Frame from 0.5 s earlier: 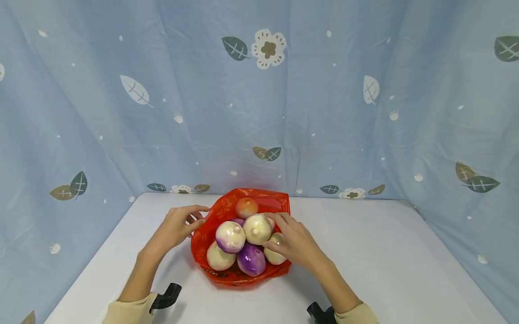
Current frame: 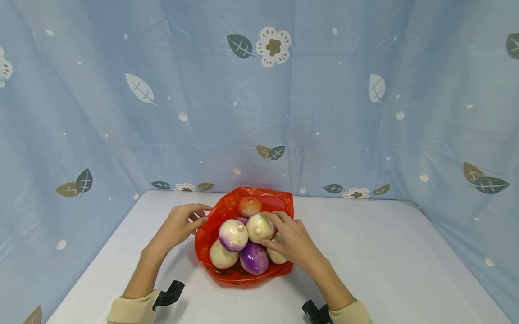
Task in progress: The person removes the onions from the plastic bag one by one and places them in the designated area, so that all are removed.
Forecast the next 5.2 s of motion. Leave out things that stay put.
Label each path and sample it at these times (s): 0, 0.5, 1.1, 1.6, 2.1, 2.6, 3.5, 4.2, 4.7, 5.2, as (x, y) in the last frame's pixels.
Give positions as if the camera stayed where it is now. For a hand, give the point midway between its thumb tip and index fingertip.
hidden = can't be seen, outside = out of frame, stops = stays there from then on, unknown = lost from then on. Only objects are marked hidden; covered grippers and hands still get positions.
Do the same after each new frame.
cream onion with pink tinge: (259, 229) (259, 228) (261, 226) (266, 221) (280, 214) (293, 209) (308, 211) (312, 218) (313, 222) (314, 222)
right hand: (259, 231) (258, 230) (260, 229) (267, 224) (280, 217) (295, 211) (310, 213) (315, 218) stops

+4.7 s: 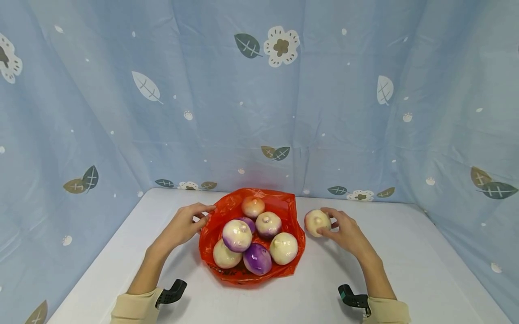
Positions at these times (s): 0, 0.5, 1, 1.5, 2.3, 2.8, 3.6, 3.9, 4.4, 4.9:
right hand: (320, 223) (322, 222) (324, 223) (325, 221) (324, 215) (310, 213) (283, 223) (270, 229) (255, 235) (244, 232)

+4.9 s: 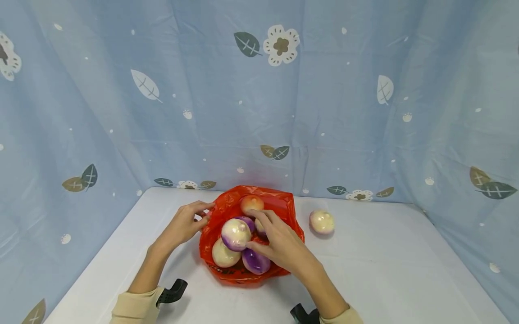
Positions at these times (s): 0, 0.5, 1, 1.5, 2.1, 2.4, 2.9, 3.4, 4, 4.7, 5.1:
white and purple onion: (236, 235) (236, 235) (236, 235) (236, 235) (237, 233) (242, 232) (258, 225) (270, 223) (283, 220) (318, 221) (331, 223)
right hand: (243, 232) (242, 233) (236, 238) (235, 240) (237, 239) (242, 238) (258, 231) (272, 227) (286, 225) (322, 227) (336, 228)

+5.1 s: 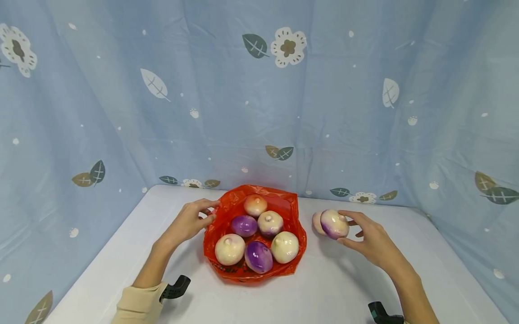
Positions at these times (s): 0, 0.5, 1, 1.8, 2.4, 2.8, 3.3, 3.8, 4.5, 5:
white and purple onion: (334, 224) (344, 223) (355, 224) (351, 230) stops
right hand: (339, 229) (349, 228) (359, 228) (354, 234) (355, 232) (357, 229) (352, 226) (338, 227) (308, 235) (291, 240)

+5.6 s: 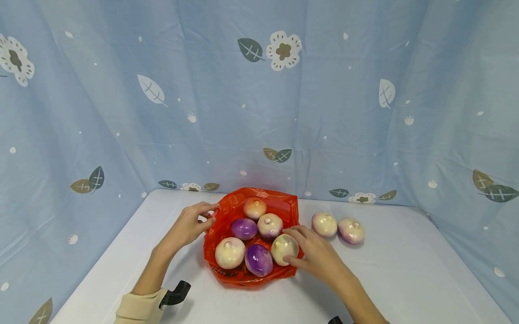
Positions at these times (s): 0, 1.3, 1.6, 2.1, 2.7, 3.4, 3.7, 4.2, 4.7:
pale cream onion: (285, 249) (285, 250) (285, 250) (287, 248) (299, 237) (334, 225) (346, 224) (364, 224) (374, 227)
right hand: (282, 249) (283, 255) (283, 254) (286, 252) (300, 243) (337, 229) (349, 227) (369, 226) (378, 229)

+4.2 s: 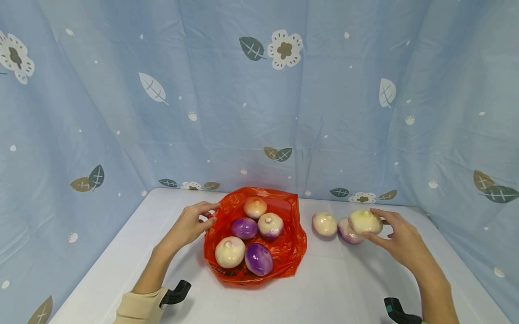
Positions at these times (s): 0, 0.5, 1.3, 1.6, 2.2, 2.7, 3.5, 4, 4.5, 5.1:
pale cream onion: (365, 223) (375, 226) (382, 233) (380, 234) (377, 235) (377, 236) (377, 236) (377, 236) (377, 236) hidden
right hand: (370, 226) (378, 229) (386, 236) (384, 237) (381, 237) (382, 238) (384, 237) (383, 232) (368, 230) (347, 234)

